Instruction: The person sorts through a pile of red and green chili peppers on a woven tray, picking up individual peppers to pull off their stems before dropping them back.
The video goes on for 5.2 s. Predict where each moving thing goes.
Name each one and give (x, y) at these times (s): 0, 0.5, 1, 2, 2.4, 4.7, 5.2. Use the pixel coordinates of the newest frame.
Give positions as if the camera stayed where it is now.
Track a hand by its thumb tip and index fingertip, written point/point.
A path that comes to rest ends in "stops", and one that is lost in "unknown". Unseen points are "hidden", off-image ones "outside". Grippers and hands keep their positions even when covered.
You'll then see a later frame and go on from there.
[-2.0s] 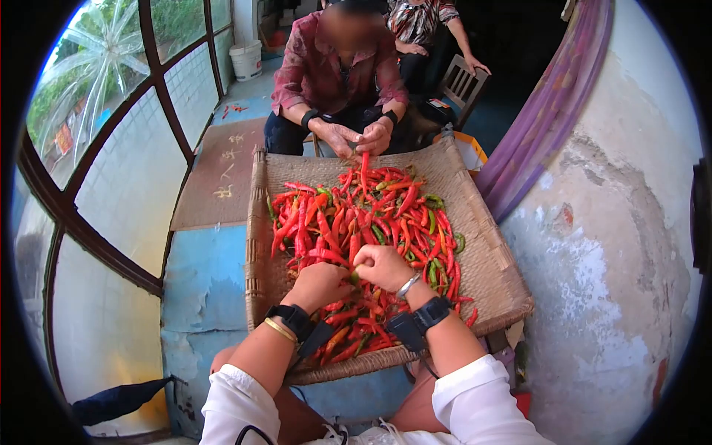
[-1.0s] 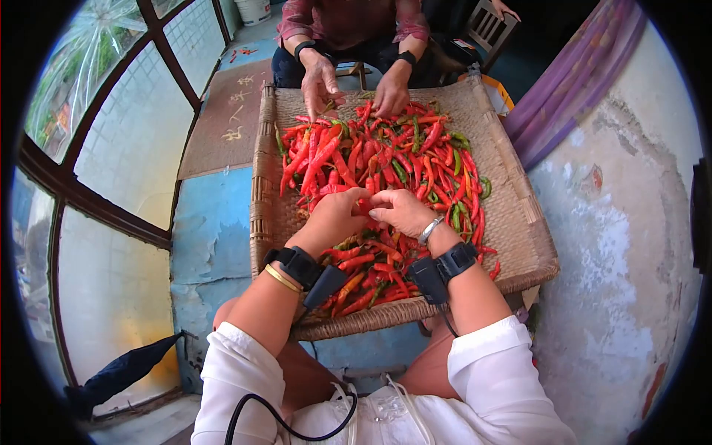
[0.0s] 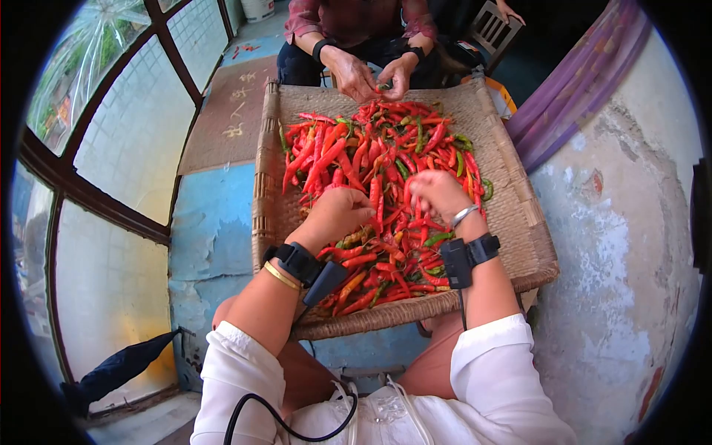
yellow-orange chili pepper: hidden hidden hidden (388, 216) (435, 179) hidden hidden
left hand: (371, 215)/(367, 214) (369, 196)/(369, 194) (362, 244)/(363, 229) (377, 230)/(377, 207) (357, 231)/(355, 220) unknown
right hand: (414, 177)/(409, 179) (384, 200)/(380, 204) (433, 157)/(435, 149) (398, 197)/(397, 204) (457, 149)/(451, 142) unknown

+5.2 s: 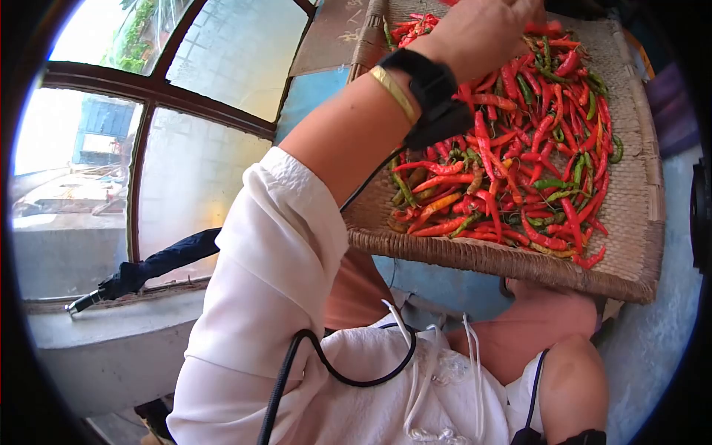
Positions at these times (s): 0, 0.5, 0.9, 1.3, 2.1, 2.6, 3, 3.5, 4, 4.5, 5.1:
plump orange chili pepper: hidden hidden (480, 96) (490, 99) (473, 75) (473, 77) (482, 79) (529, 52) hidden hidden hidden

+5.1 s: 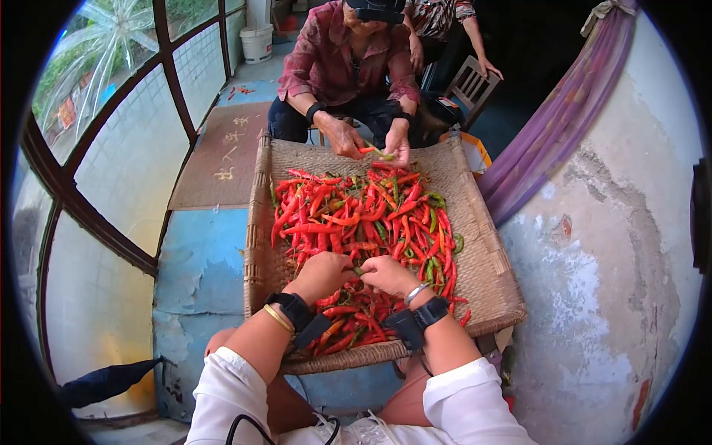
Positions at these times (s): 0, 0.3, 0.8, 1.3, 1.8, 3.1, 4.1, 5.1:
left hand: (351, 276)/(345, 270) (343, 275)/(338, 272) (337, 298)/(344, 289) (331, 295)/(334, 288) (341, 294)/(343, 286) (338, 275)/(335, 273) (332, 298)/(324, 289) (360, 283)/(350, 287)
right hand: (362, 278)/(362, 278) (394, 248)/(390, 244) (357, 303)/(361, 293) (347, 297)/(351, 290) (356, 278)/(358, 280) (355, 281)/(359, 279) (370, 270)/(380, 267) (393, 238)/(388, 231)

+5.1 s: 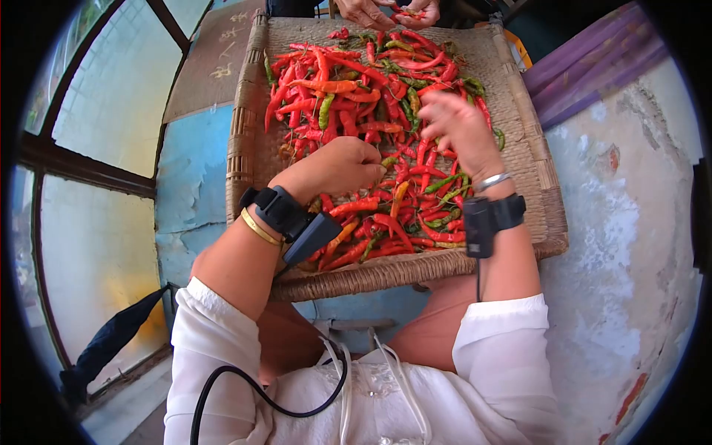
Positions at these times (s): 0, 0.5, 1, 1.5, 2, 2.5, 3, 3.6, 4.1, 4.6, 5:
small yellow-green chili pepper: (388, 162) (424, 91) hidden hidden hidden hidden hidden hidden hidden hidden hidden
slender orange chili pepper: (398, 198) (398, 198) (398, 198) (385, 171) (386, 133) (401, 116) hidden hidden hidden hidden hidden
long red chili pepper: hidden hidden hidden hidden hidden hidden hidden (411, 121) (381, 123) (365, 140) (399, 125)
left hand: (379, 175)/(366, 181) (362, 168)/(360, 164) (351, 207)/(347, 195) (330, 174)/(328, 168) (389, 150)/(386, 151) (389, 181)/(389, 176) (370, 156)/(360, 159) (356, 161)/(347, 155) (373, 159)/(363, 153) (371, 119)/(370, 135) (372, 133)/(372, 140)
right hand: (429, 115)/(420, 106) (436, 97)/(426, 100) (400, 181)/(398, 174) (405, 166)/(407, 159) (399, 162)/(395, 159) (406, 134)/(400, 137) (399, 131)/(397, 124) (415, 143)/(422, 149) (390, 142)/(393, 146) (375, 145)/(368, 139) (397, 137)/(398, 150)

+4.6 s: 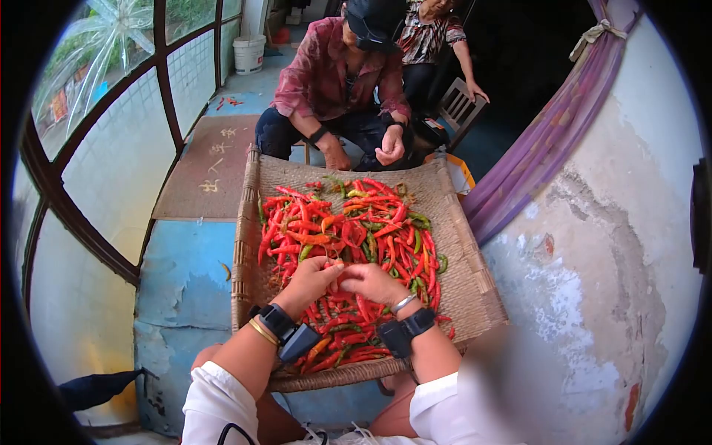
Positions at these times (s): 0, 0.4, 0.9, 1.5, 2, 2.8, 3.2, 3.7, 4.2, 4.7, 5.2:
long red chili pepper: (337, 278) (361, 265) hidden hidden hidden hidden hidden hidden hidden hidden hidden
red chili pepper: hidden hidden (347, 295) (375, 276) hidden hidden hidden hidden hidden hidden hidden
red chili pepper: hidden hidden hidden hidden hidden hidden hidden (331, 284) (366, 276) hidden hidden
left hand: (342, 264)/(341, 275) (342, 272)/(341, 276) (341, 289)/(338, 279) (340, 293)/(336, 287) (340, 294)/(331, 286) (331, 312)/(330, 307) (336, 324)/(338, 316) (344, 329)/(348, 320) (353, 295)/(347, 290) (351, 277)/(348, 280) (336, 266)/(333, 264)
right hand: (344, 282)/(339, 276) (359, 275)/(361, 283) (357, 297)/(370, 292) (376, 271)/(379, 280) (339, 239)/(341, 223) (313, 273)/(311, 262) (319, 282)/(316, 263) (327, 291)/(325, 284) (360, 290)/(361, 292) (383, 242)/(377, 236) (357, 294)/(362, 300)

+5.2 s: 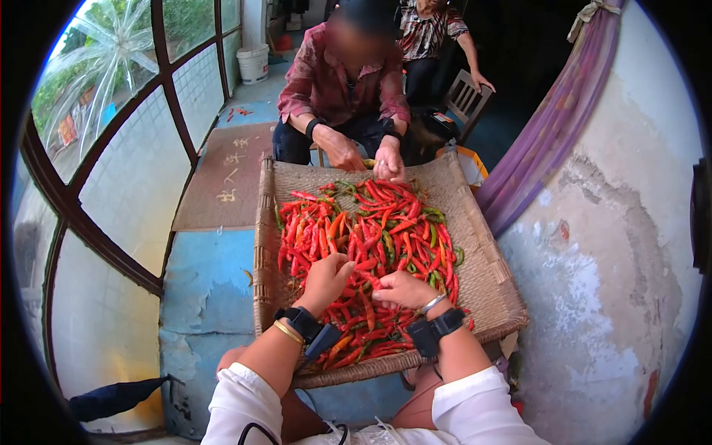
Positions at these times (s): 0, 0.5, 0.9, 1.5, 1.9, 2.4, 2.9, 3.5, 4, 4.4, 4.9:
long light green chili pepper: hidden hidden hidden (389, 284) (403, 245) hidden hidden hidden hidden hidden hidden
yellow-green chili pepper: hidden hidden hidden hidden hidden hidden hidden hidden hidden (361, 256) (394, 238)
left hand: (353, 265)/(350, 263) (349, 293)/(338, 280) (348, 295)/(337, 288) (356, 292)/(351, 289) (356, 295)/(350, 292) (371, 292)/(363, 290) (359, 289)/(353, 277) (353, 279)/(352, 271) (352, 288)/(352, 269) (370, 289)/(371, 277) (365, 296)/(364, 291)
right hand: (374, 290)/(380, 296) (400, 258)/(396, 254) (368, 287)/(372, 289) (389, 268)/(392, 279) (412, 244)/(408, 245) (371, 276)/(368, 279) (392, 256)/(386, 247) (374, 279)/(364, 277) (381, 258)/(378, 244) (367, 264)/(364, 271) (400, 241)/(400, 252)

